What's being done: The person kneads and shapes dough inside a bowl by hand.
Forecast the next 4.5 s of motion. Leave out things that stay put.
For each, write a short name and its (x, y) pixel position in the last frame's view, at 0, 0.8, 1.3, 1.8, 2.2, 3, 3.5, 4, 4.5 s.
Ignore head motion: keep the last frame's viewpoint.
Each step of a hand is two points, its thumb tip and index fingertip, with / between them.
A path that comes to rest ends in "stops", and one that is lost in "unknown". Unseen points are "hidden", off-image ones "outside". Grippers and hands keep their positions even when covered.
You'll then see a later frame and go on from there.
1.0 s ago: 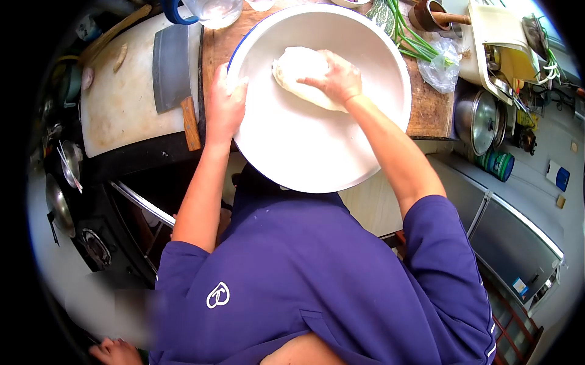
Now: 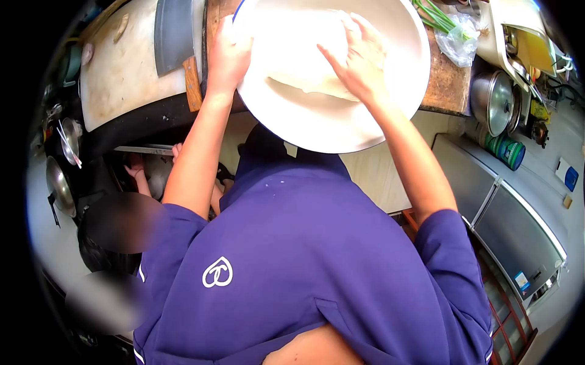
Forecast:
white dough lump: (313, 66) (325, 39) (324, 94) (330, 104) (316, 74) (319, 63) (369, 62) (332, 96) (329, 87)
right hand: (315, 57)/(339, 33) (302, 31)/(308, 8) (324, 75)/(328, 57) (335, 128)/(342, 86) (312, 56)/(322, 35) (342, 79)/(348, 47) (368, 57)/(365, 39) (307, 95)/(322, 77) (340, 128)/(355, 84)

